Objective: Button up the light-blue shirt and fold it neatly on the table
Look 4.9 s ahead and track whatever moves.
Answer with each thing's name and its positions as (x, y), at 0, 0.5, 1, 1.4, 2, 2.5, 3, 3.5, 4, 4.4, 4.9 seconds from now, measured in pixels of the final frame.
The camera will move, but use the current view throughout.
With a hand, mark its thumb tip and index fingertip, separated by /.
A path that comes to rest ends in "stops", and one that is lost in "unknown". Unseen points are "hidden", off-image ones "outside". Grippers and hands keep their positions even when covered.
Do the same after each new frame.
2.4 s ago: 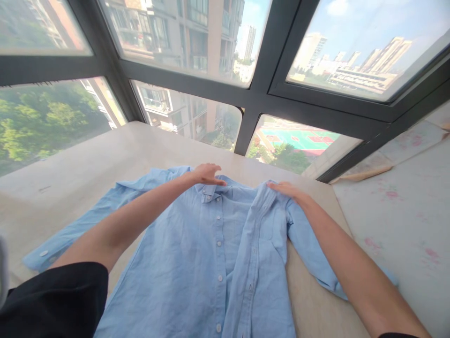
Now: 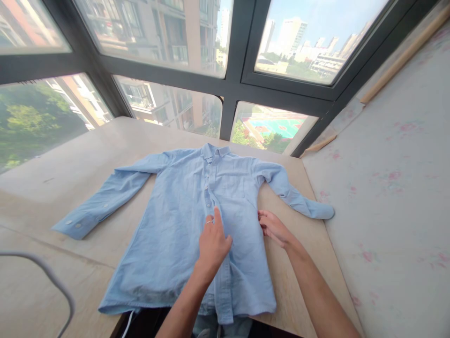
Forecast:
light-blue button-up shirt: (205, 208) (203, 209) (205, 211) (205, 211) (205, 216) (203, 218) (201, 221) (197, 221) (196, 219) stops
left hand: (226, 235)/(216, 207) (198, 248)/(196, 234) (182, 250)/(181, 243) (191, 259)/(186, 257) (196, 280)/(188, 296) (135, 298)/(142, 270) (127, 275)/(125, 273) (104, 279)/(107, 285) (98, 282)/(98, 273) (176, 279)/(176, 263) (203, 295)/(207, 297)

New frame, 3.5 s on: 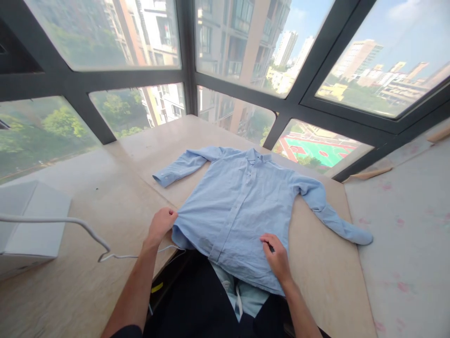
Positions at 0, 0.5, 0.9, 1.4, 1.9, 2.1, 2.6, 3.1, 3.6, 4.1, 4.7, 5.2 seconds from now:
left hand: (176, 213)/(176, 218) (173, 214)/(171, 209) (219, 232)/(218, 224) (239, 247)/(239, 252) (229, 245)/(236, 236) (236, 246)/(235, 232) (230, 236)/(231, 240) (229, 229)/(231, 231) (230, 232)/(230, 232) (229, 230)/(229, 232) (230, 230)/(229, 231) (236, 237)/(232, 230)
right hand: (265, 242)/(260, 240) (266, 242)/(261, 241) (267, 242)/(262, 241) (263, 236)/(261, 235) (248, 238)/(247, 237) (281, 231)/(280, 222) (245, 241)/(243, 228) (268, 253)/(269, 245) (294, 265)/(287, 260) (276, 254)/(275, 245) (287, 254)/(282, 258) (272, 258)/(268, 251)

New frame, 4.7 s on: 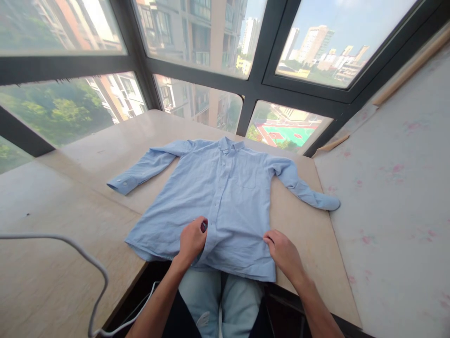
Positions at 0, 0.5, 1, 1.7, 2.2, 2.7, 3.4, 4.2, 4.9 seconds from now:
left hand: (207, 226)/(207, 227) (214, 232)/(210, 226) (208, 252)/(214, 236) (209, 253)/(214, 246) (209, 254)/(213, 247) (210, 236)/(214, 235) (215, 238)/(216, 229) (214, 228)/(215, 227) (213, 227)/(215, 229)
right hand: (267, 237)/(263, 242) (252, 246)/(247, 239) (247, 269)/(244, 257) (250, 270)/(248, 266) (223, 230)/(210, 226) (220, 232)/(213, 233) (223, 225)/(220, 227) (220, 227)/(219, 230) (221, 229)/(217, 230)

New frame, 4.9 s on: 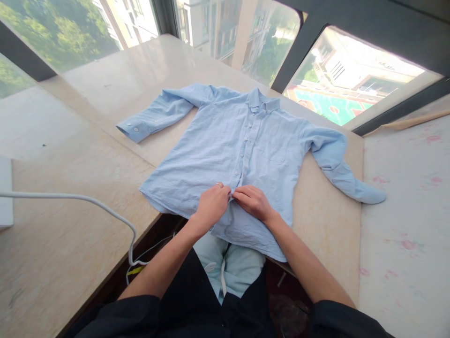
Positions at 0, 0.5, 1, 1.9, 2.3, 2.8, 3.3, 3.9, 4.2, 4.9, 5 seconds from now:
left hand: (228, 193)/(229, 195) (228, 194)/(231, 195) (231, 194)/(233, 195) (230, 195)/(234, 194) (230, 194)/(235, 194) (230, 195)/(233, 195) (233, 203)/(234, 195) (228, 198)/(233, 192) stops

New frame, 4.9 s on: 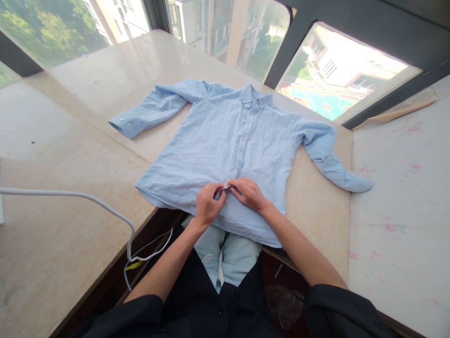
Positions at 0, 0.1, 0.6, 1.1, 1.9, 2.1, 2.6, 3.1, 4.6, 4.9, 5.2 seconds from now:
left hand: (222, 191)/(224, 189) (222, 191)/(224, 190) (222, 191)/(226, 192) (222, 189)/(223, 189) (221, 189)/(221, 188) (221, 189)/(221, 185) (222, 186)/(221, 179) (222, 187)/(222, 185) (222, 186)/(219, 186) (211, 187)/(208, 185) (166, 184)/(163, 179)
right hand: (231, 189)/(224, 183) (231, 189)/(225, 184) (232, 187)/(225, 185) (233, 187)/(230, 182) (224, 188)/(225, 191) (225, 188)/(226, 191) (228, 187)/(229, 189) (225, 191)/(226, 192) (224, 189)/(226, 193) (245, 185)/(246, 185) (268, 198)/(271, 191)

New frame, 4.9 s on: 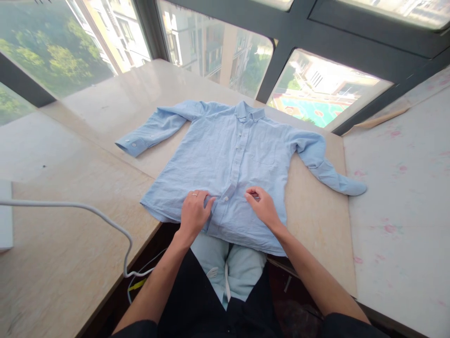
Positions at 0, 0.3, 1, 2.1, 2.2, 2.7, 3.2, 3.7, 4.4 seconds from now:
left hand: (213, 199)/(210, 197) (170, 198)/(167, 193) (145, 195)/(147, 194) (229, 186)/(230, 184) (228, 185)/(229, 182) (228, 182)/(231, 184) (230, 181)/(232, 182) (229, 181)/(232, 176) (229, 186)/(230, 177)
right hand: (245, 194)/(246, 194) (269, 206)/(271, 199) (283, 213)/(282, 210) (238, 184)/(225, 178) (237, 183)/(227, 180) (236, 183)/(234, 186) (235, 183)/(231, 187) (236, 184)/(232, 187) (234, 184)/(227, 181)

